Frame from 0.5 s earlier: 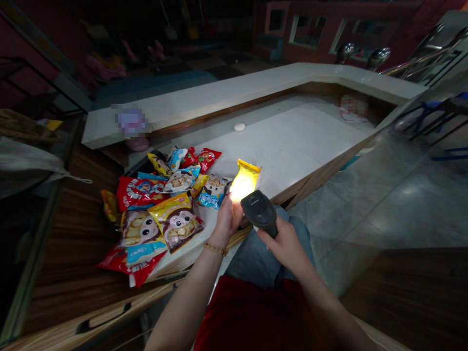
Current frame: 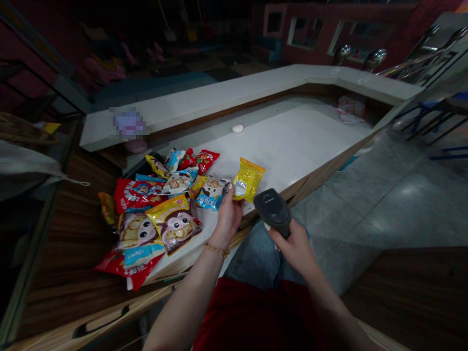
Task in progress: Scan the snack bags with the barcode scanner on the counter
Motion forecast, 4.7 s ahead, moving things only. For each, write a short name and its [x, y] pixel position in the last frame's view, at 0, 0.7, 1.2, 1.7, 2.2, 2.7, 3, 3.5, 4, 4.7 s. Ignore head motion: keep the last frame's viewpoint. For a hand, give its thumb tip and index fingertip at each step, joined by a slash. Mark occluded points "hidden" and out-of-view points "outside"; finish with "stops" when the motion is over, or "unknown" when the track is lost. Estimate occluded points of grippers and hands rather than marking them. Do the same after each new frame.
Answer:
small yellow snack bag: [248, 180] [266, 160] stops
light blue snack bag: [212, 193] [212, 193] [227, 190] [238, 188] [235, 182] [238, 184] [236, 184] [236, 185] [249, 166] [267, 157]
left hand: [233, 182]/[236, 182] [256, 193]/[255, 177] [234, 205]/[231, 187] [234, 193]/[229, 182] [222, 181]/[225, 179] [233, 185]/[231, 180] [232, 185]/[229, 180] [231, 185]/[228, 181] [244, 165]/[231, 159] [260, 169]/[250, 150]

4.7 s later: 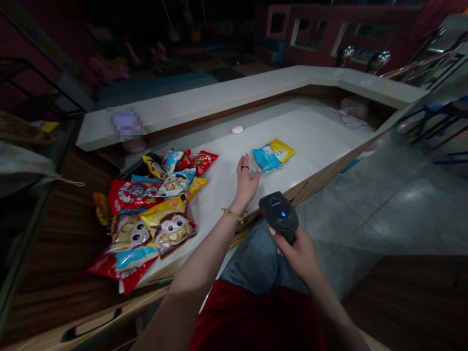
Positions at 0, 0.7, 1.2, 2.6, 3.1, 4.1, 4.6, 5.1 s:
black handheld barcode scanner: [279, 214] [272, 219] [282, 216] [256, 221] [250, 221] [268, 216] [271, 216] [267, 219]
yellow monkey snack bag: [169, 226] [173, 227] [210, 206] [235, 198] [233, 197] [258, 163] [272, 158] [272, 158]
left hand: [259, 172]/[250, 153] [173, 250]/[190, 220] [209, 211]/[204, 200] [231, 211]/[223, 186] [229, 210]/[221, 187] [254, 171]/[246, 161] [253, 187]/[247, 167] [185, 196]/[185, 179]
right hand: [273, 232]/[274, 231] [264, 242]/[265, 238] [272, 236]/[273, 239] [255, 242]/[254, 237] [250, 244]/[250, 240] [266, 235]/[265, 231] [266, 235]/[268, 234] [261, 239]/[263, 236]

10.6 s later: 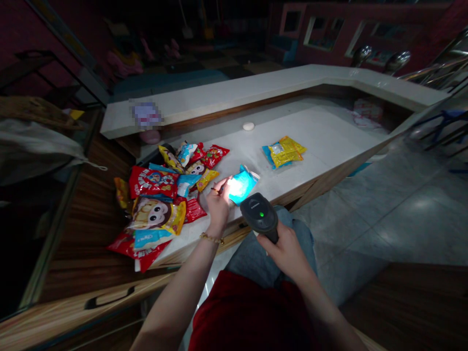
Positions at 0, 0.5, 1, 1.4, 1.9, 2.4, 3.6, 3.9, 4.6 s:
black handheld barcode scanner: [260, 214] [261, 214] [287, 208] [286, 208] [279, 209] [277, 210] [270, 209] [266, 211] [266, 211]
light blue snack bag: [241, 184] [242, 185] [277, 139] [267, 140] stops
yellow monkey snack bag: [157, 216] [157, 216] [157, 216] [157, 216] [157, 216] [171, 210] [241, 176] stops
left hand: [230, 181]/[232, 179] [230, 181]/[230, 179] [257, 141]/[258, 137] [262, 164]/[260, 148] [185, 223]/[171, 198] [182, 215]/[179, 201] [242, 178]/[236, 173] stops
right hand: [259, 233]/[258, 230] [261, 234]/[261, 232] [281, 225]/[279, 222] [281, 224]/[279, 222] [272, 228]/[273, 226] [271, 231]/[272, 228] [268, 228]/[267, 226] stops

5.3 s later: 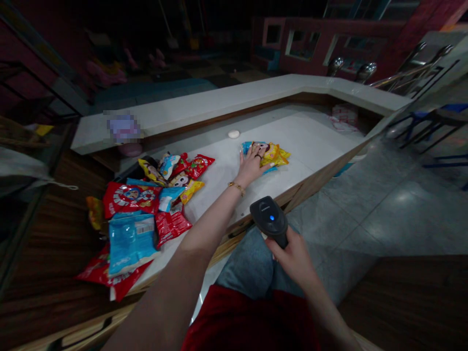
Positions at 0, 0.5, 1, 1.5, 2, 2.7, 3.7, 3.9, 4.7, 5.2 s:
black handheld barcode scanner: [269, 217] [263, 219] [258, 223] [264, 222] [266, 221] [257, 217] [259, 218] [263, 218] [275, 213] [266, 219]
yellow monkey snack bag: [265, 152] [280, 149] stops
red snack bag: [132, 199] [132, 199] [133, 201] [155, 186] [230, 189] [228, 188] [228, 189] [229, 182] [263, 144] [262, 147]
left hand: [272, 160]/[268, 146] [214, 210]/[212, 191] [141, 216]/[149, 196] [150, 202]/[146, 186] [224, 185]/[224, 190] [235, 193]/[227, 184] [234, 192]/[227, 184] [232, 186]/[224, 179] [275, 161]/[267, 141] [193, 211]/[184, 191]
right hand: [267, 238]/[266, 234] [260, 240]/[261, 237] [255, 245]/[257, 242] [260, 244]/[261, 240] [262, 242]/[263, 240] [255, 237]/[255, 233] [257, 238]/[256, 233] [260, 238]/[259, 234] [271, 231]/[270, 229] [261, 240]/[262, 237]

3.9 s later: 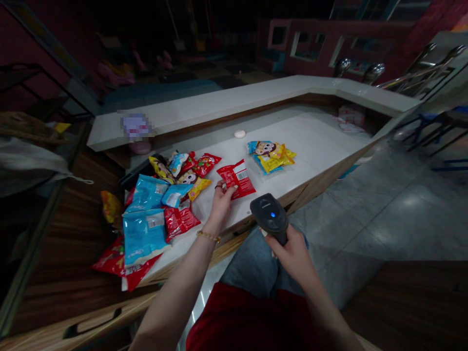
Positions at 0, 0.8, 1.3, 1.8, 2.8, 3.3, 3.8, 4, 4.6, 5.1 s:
black handheld barcode scanner: [270, 214] [281, 210] [272, 216] [276, 218] [277, 215] [275, 216] [270, 216] [267, 217] [268, 218] [278, 213]
red snack bag: [236, 179] [270, 142] stops
light blue snack bag: [175, 195] [175, 195] [176, 198] [165, 197] [243, 191] [249, 190] [247, 186] [246, 184] [245, 184] [262, 165]
left hand: [239, 183]/[230, 177] [281, 160]/[273, 140] [201, 207]/[193, 186] [166, 198]/[167, 191] [251, 205]/[247, 186] [247, 201]/[239, 186] [241, 198]/[233, 181] [240, 197]/[230, 179] [239, 197]/[230, 179] [255, 176]/[247, 160]
right hand: [266, 234]/[266, 230] [277, 228]/[276, 226] [267, 236]/[268, 234] [271, 238]/[270, 232] [272, 234]/[272, 231] [271, 234]/[270, 231] [268, 235]/[267, 232] [266, 236]/[264, 234] [265, 237]/[266, 235] [275, 231]/[274, 229]

